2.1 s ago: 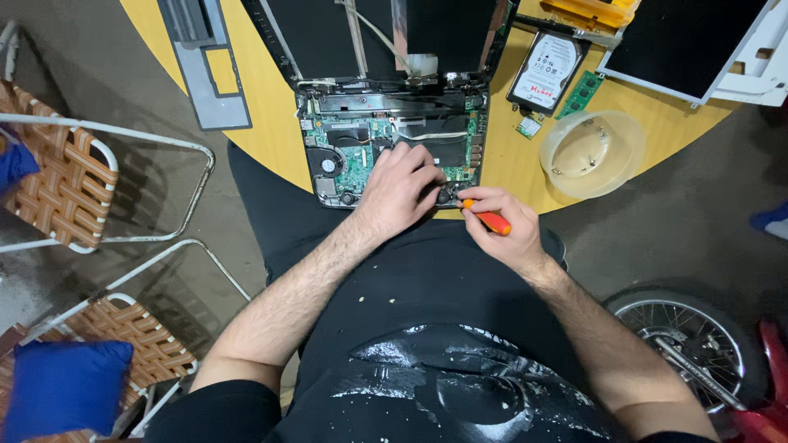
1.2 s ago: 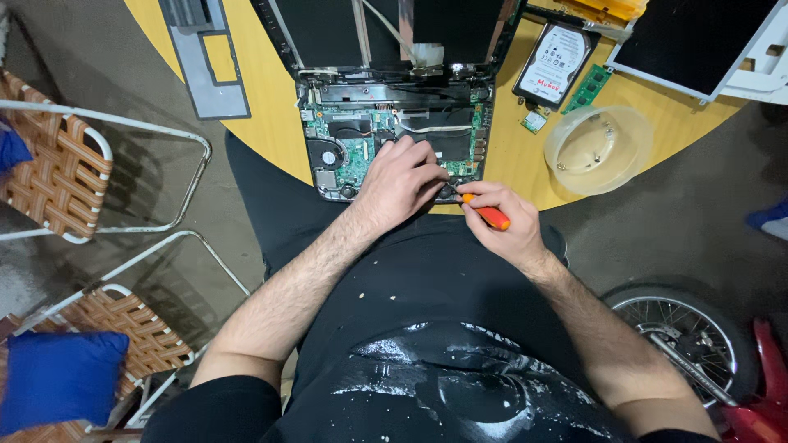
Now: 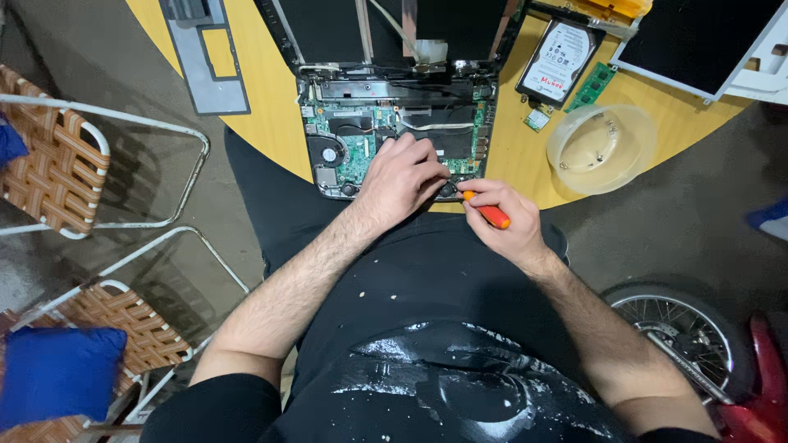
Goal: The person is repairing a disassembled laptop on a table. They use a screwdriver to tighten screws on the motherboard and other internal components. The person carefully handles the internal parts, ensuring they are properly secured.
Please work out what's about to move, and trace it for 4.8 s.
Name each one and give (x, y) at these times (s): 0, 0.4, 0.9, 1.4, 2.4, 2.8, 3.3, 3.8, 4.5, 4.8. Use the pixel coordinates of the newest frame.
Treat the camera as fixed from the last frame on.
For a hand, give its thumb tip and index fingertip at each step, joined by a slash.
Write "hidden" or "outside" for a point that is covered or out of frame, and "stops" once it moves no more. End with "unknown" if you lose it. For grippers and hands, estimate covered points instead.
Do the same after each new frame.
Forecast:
left hand: (445, 179)/(439, 178) (444, 176)/(439, 177) (446, 178)/(439, 178) (437, 206)/(437, 188) (439, 172)/(442, 158) (445, 163)/(443, 155) stops

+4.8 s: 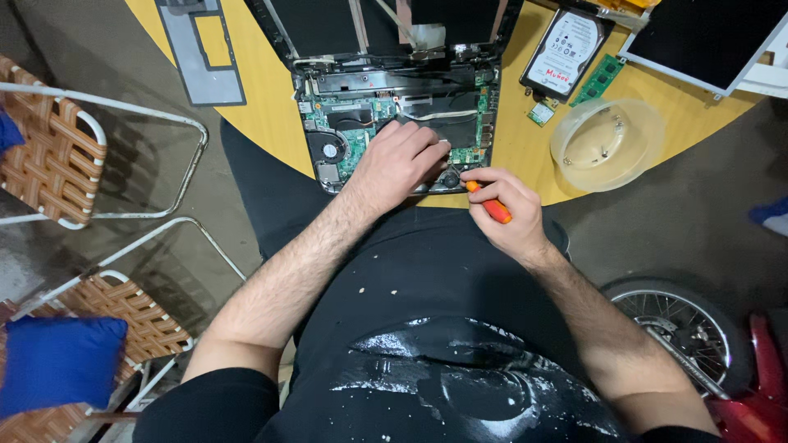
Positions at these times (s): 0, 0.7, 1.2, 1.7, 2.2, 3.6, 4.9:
left hand: (450, 154)/(444, 148) (450, 156)/(443, 146) (448, 157)/(442, 147) (450, 157)/(443, 148) (451, 157)/(448, 157) (449, 208)/(449, 167) (443, 208)/(446, 165)

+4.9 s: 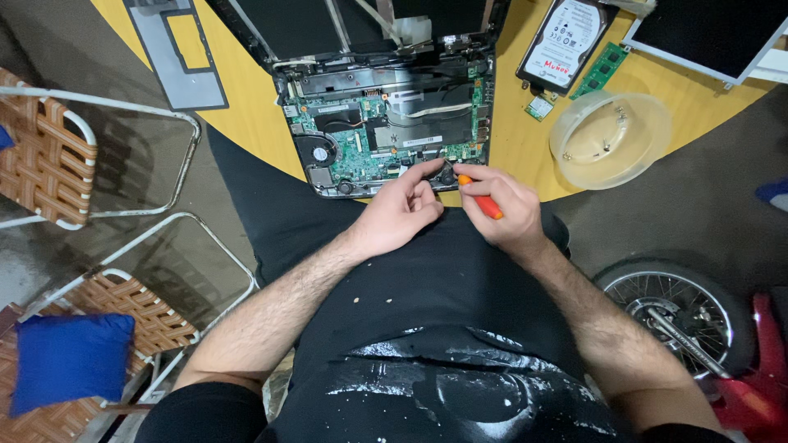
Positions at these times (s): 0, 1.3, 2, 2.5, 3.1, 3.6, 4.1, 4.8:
red and orange screwdriver: (479, 196) (455, 175) (455, 181) (450, 180) (455, 180) (452, 177) (451, 174) (458, 174)
left hand: (439, 209)/(442, 163) (433, 166)/(430, 144) (433, 160)/(429, 152) (430, 166)/(428, 152) (432, 170)/(428, 150) stops
right hand: (458, 186)/(460, 192) (438, 184)/(482, 180) (454, 198)/(473, 185) (448, 193)/(473, 194) (450, 196)/(474, 190) (449, 189)/(469, 191) (444, 183)/(473, 191) (460, 184)/(467, 181)

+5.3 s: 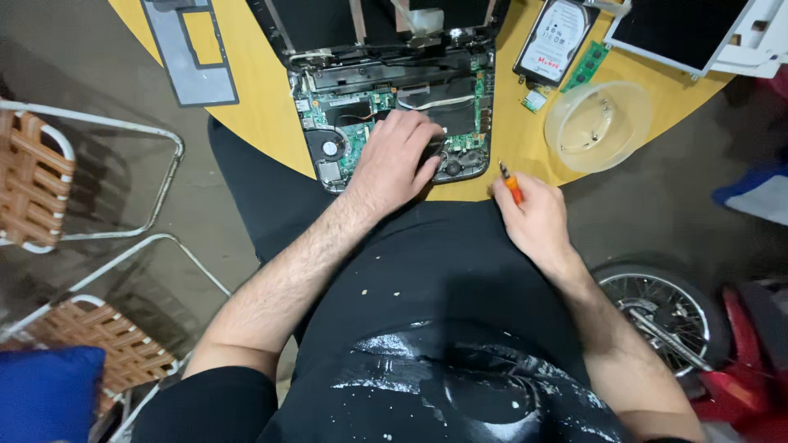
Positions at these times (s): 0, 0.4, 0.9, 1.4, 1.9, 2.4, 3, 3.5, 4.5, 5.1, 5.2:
red and orange screwdriver: (512, 187) (511, 181) (488, 170) (487, 172) (489, 159) (488, 162) (505, 166) (500, 179) stops
left hand: (435, 161)/(439, 134) (467, 160)/(459, 155) (466, 154)/(461, 154) (432, 163)/(426, 161) (426, 149)/(427, 141) (460, 156)/(456, 156) (464, 148)/(458, 148) (441, 155)/(435, 152) (439, 161)/(426, 163) (466, 143)/(462, 140) (466, 143)/(463, 140)
right hand: (497, 182)/(504, 195) (498, 177)/(491, 173) (472, 165)/(473, 154) (467, 168)/(466, 164) (468, 157)/(470, 154) (465, 161)/(471, 158) (481, 164)/(485, 163) (485, 172)/(492, 164) (485, 175)/(496, 170) stops

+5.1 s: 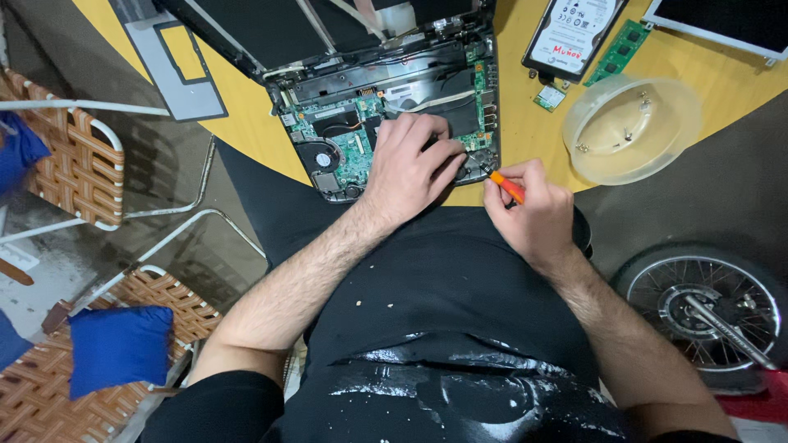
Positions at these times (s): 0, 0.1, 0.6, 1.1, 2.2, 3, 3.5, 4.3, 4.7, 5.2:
red and orange screwdriver: (507, 186) (508, 187) (510, 184) (506, 180) (508, 153) (504, 154) (502, 155) (502, 156) (508, 174) (524, 193)
left hand: (462, 153)/(458, 149) (462, 153)/(459, 149) (466, 154)/(466, 146) (472, 150)/(467, 148) (470, 149)/(468, 150) (469, 148)/(467, 150) (468, 148)/(467, 150) (471, 146)/(469, 152) (469, 153)/(467, 141) (462, 148)/(464, 135)
right hand: (494, 178)/(504, 175) (492, 183)/(505, 177) (497, 178)/(507, 175) (494, 174)/(503, 172) (495, 152)/(505, 131) (492, 154)/(503, 137) (490, 154)/(502, 138) (490, 156)/(502, 140) (504, 174)/(509, 160) (499, 174)/(512, 178)

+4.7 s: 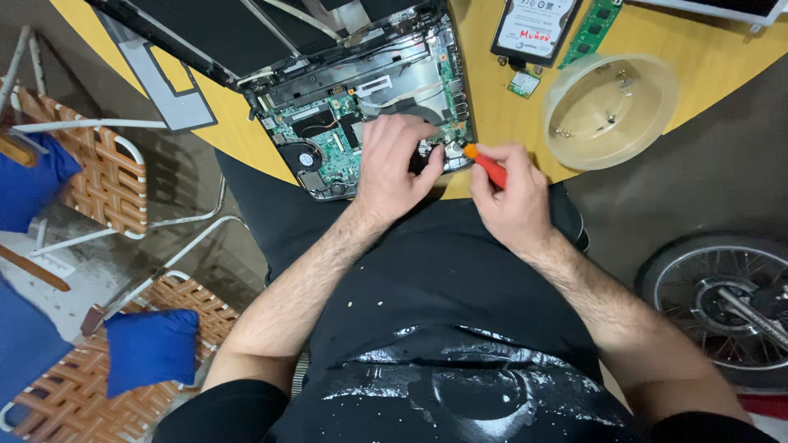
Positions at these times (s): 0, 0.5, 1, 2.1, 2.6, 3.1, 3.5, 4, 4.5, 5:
red and orange screwdriver: (485, 164) (499, 182) (478, 186) (473, 185) (472, 184) (473, 188) (473, 188) (471, 187) (475, 194) (481, 210)
left hand: (441, 144)/(437, 132) (434, 139)/(435, 126) (441, 147)/(438, 124) (444, 141)/(441, 121) (444, 141)/(440, 121) (444, 142)/(440, 121) (444, 142)/(440, 121) (445, 143)/(440, 122) (424, 143)/(432, 117) (390, 181)/(387, 179)
right hand: (481, 164)/(485, 149) (472, 164)/(486, 167) (451, 164)/(473, 170) (453, 157)/(471, 172) (450, 158)/(469, 172) (449, 161)/(468, 176) (453, 161)/(469, 176) (453, 159)/(468, 176) (450, 165)/(467, 180) (453, 180)/(465, 181)

